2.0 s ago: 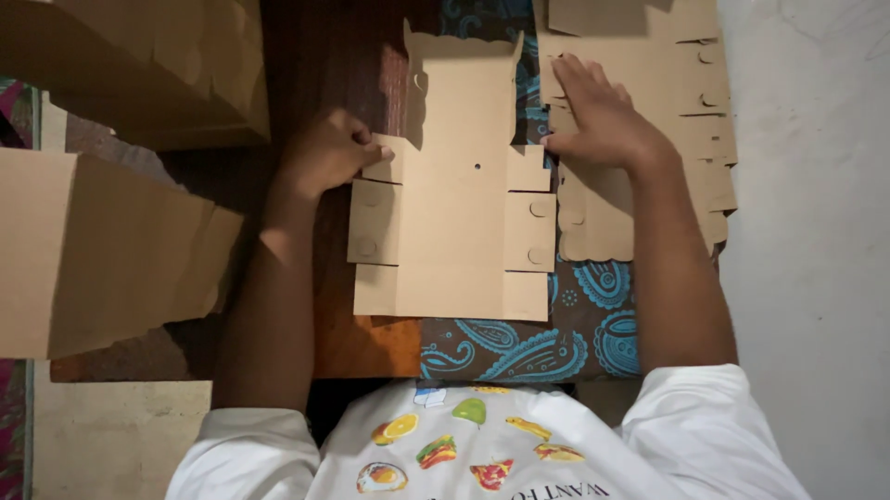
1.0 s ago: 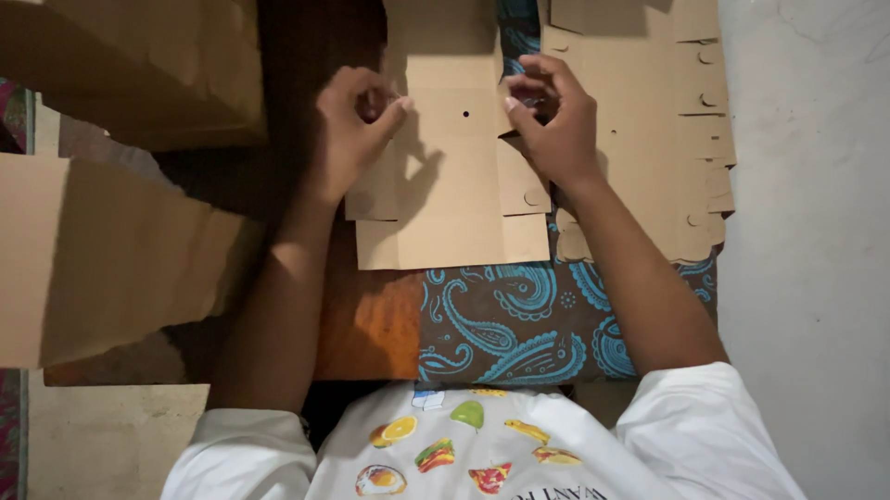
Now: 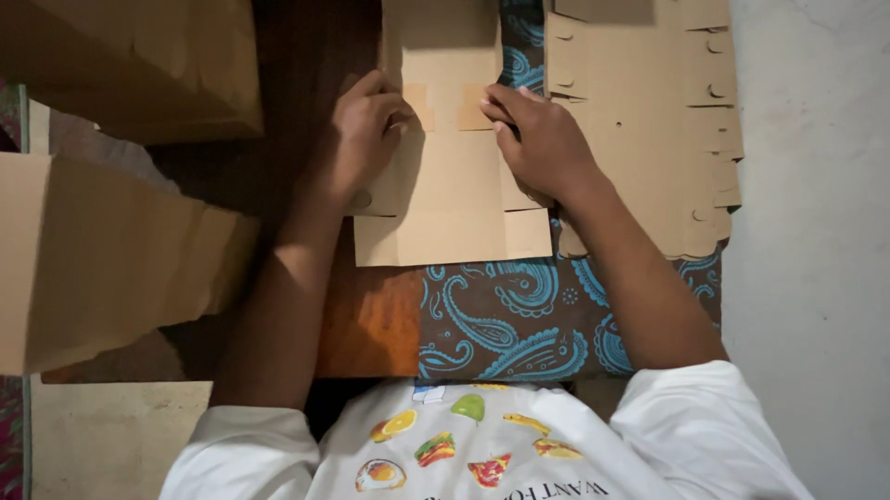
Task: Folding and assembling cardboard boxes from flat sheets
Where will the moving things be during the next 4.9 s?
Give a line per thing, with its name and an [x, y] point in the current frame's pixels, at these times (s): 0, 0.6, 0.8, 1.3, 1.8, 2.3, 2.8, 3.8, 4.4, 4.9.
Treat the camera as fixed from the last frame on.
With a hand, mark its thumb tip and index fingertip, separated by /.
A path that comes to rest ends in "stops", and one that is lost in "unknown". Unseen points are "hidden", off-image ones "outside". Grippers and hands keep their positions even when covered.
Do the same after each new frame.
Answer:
die-cut brown cardboard box sheet: [446, 119] [447, 118] [447, 118] [449, 115] [448, 119] [434, 120] [440, 122] [438, 110] [453, 90] [453, 93]
left hand: [399, 124]/[412, 119] [370, 170]/[347, 111] [365, 163]/[344, 116] [357, 146]/[356, 131] [378, 153]/[375, 136] [376, 151]/[361, 126] [418, 214]/[421, 185] [405, 207]/[409, 144] [390, 161]/[369, 151] [428, 210]/[433, 198]
right hand: [499, 127]/[487, 93] [533, 159]/[558, 106] [538, 161]/[562, 113] [549, 154]/[561, 114] [555, 164]/[558, 127] [546, 163]/[546, 121] [493, 212]/[480, 159] [516, 194]/[507, 162] [557, 162]/[567, 113] [510, 210]/[491, 175]

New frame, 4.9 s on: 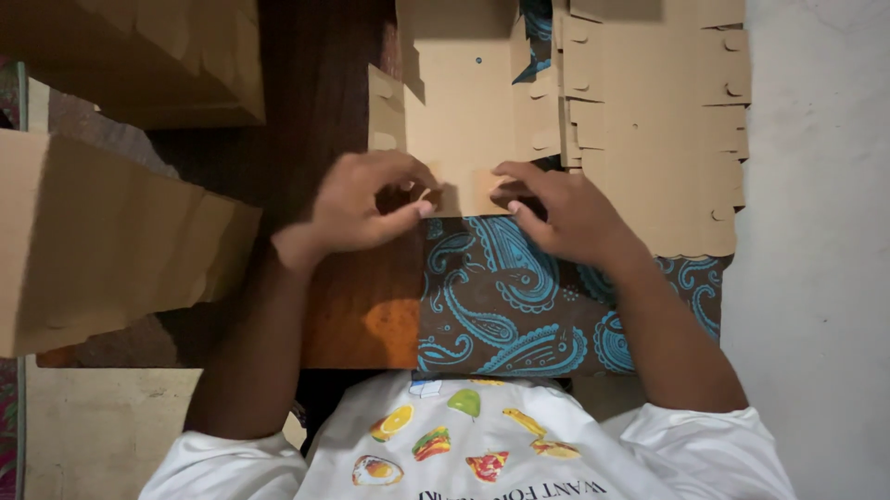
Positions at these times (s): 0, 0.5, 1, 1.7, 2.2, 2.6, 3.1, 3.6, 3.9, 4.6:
die-cut brown cardboard box sheet: [460, 83] [460, 78] [451, 69] [474, 148] [461, 132] [454, 131] [450, 139] [450, 144] [451, 135] [450, 134]
left hand: [432, 202]/[438, 190] [452, 219]/[455, 195] [430, 196]/[410, 202] [474, 127]/[468, 104] [463, 145]/[464, 76] [444, 75]/[441, 54] [446, 75]/outside [454, 89]/outside [448, 88]/[435, 19] [450, 93]/[425, 20]
right hand: [514, 204]/[496, 169] [500, 208]/[489, 179] [542, 176]/[535, 165] [544, 240]/[528, 233] [496, 58]/[489, 5] [476, 23]/[499, 14] [514, 33]/outside [517, 32]/outside [506, 31]/[496, 12] [462, 90]/[488, 28]

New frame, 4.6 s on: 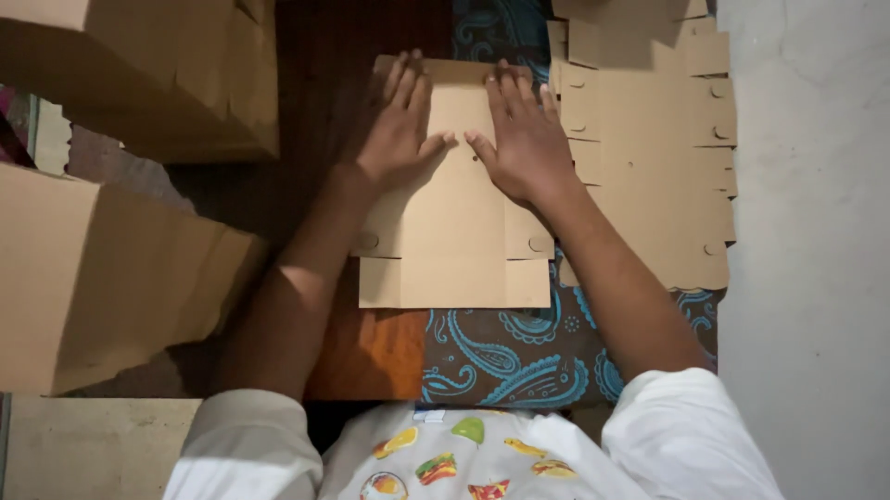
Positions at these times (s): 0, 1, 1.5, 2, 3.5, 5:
die-cut brown cardboard box sheet: [455, 172] [457, 162] [453, 172] [460, 188] [454, 156] [479, 168]
left hand: [455, 135]/[432, 69] [503, 227]/[477, 169] [534, 263]/[509, 259] [460, 168]/[457, 122] [510, 267]/[522, 227] [484, 192]/[485, 140]
right hand: [467, 133]/[491, 78] [510, 92]/[511, 81] [505, 193]/[463, 157] [469, 188]/[461, 133] [528, 110]/[498, 92] [501, 266]/[484, 236]

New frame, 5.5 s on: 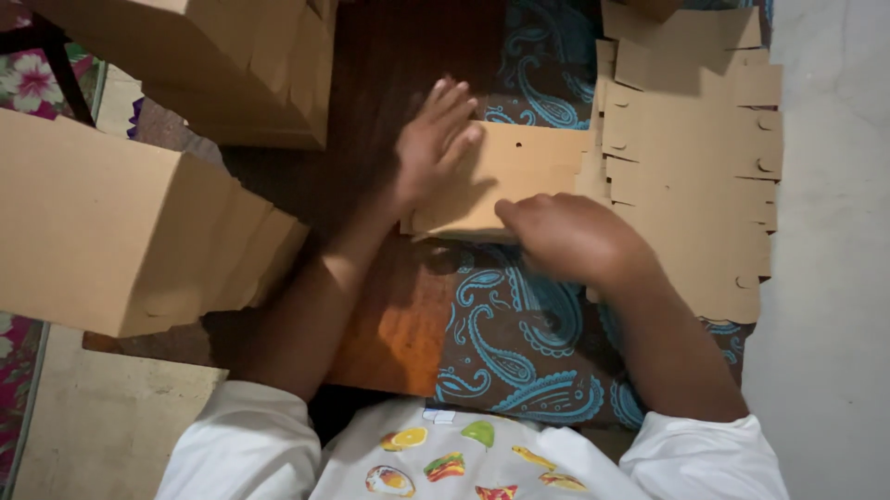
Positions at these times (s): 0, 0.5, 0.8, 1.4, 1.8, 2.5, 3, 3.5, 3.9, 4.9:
die-cut brown cardboard box sheet: [498, 172] [498, 150] [500, 138] [487, 113] [496, 117] [503, 121] [505, 123] [504, 123] [483, 152] [480, 190]
left hand: [472, 133]/[477, 102] [529, 264]/[550, 225] [497, 241]/[509, 190] [485, 176]/[500, 172] [485, 159]/[489, 132] [488, 172]/[487, 171] [487, 184]/[478, 163] [483, 204]/[487, 169] [507, 209]/[497, 208] [505, 208]/[510, 137]
right hand: [535, 243]/[505, 219] [617, 121]/[601, 104] [615, 85]/[641, 17] [516, 196]/[512, 167] [494, 174]/[524, 171] [512, 166]/[522, 164] [520, 226]/[527, 172] [528, 220]/[535, 172] [511, 276]/[506, 261] [499, 81]/[501, 60]

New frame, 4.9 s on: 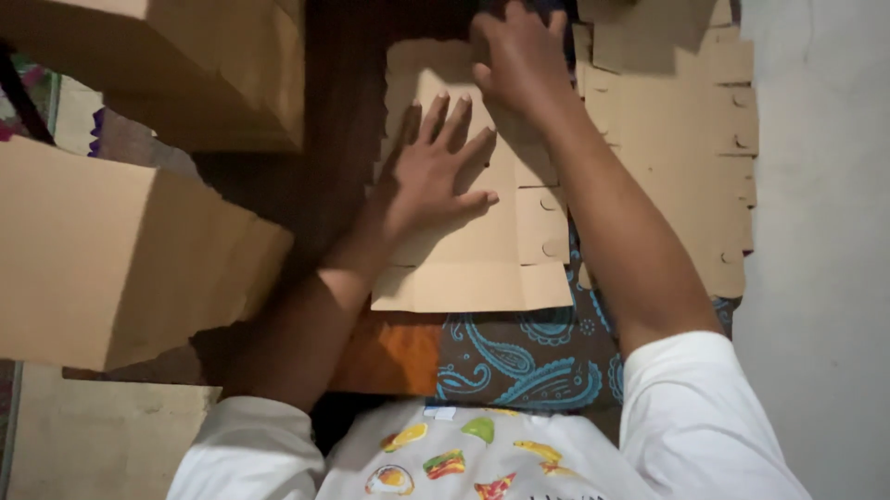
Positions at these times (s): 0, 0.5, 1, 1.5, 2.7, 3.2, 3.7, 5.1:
left hand: [497, 198]/[497, 126] [504, 169]/[496, 139] [520, 145]/[522, 85] [516, 145]/[530, 71] [520, 147]/[537, 73] [522, 144]/[535, 73] [520, 140]/[531, 91] [426, 82]/[417, 72]
right hand: [482, 68]/[483, 46] [519, 57]/[525, 57] [541, 70]/[527, 53] [549, 73]/[526, 55] [531, 73]/[537, 55] [538, 67]/[538, 61] [535, 67]/[544, 64] [448, 132]/[442, 85]

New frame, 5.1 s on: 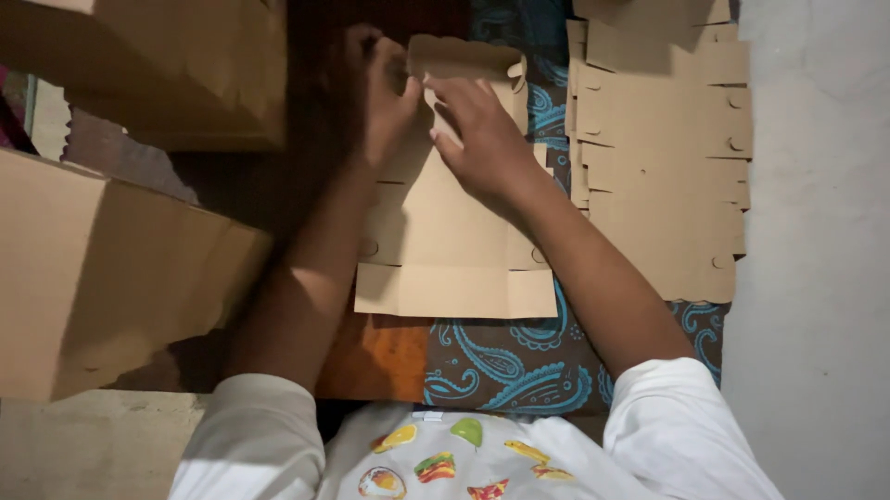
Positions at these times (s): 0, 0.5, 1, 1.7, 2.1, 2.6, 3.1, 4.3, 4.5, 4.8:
left hand: [412, 78]/[402, 67] [401, 80]/[397, 55] [390, 55]/[386, 35] [396, 55]/[384, 36] [401, 54]/[388, 39] [402, 56]/[388, 41] [398, 58]/[391, 44] [405, 57]/[389, 40] [409, 52]/[393, 44] [399, 49]/[396, 47]
right hand: [434, 131]/[427, 81] [426, 116]/[412, 44] [421, 122]/[411, 53] [422, 123]/[412, 46] [420, 122]/[410, 52] [423, 116]/[422, 42] [425, 110]/[409, 77] [427, 120]/[410, 74] [425, 121]/[407, 75] [425, 114]/[422, 55]

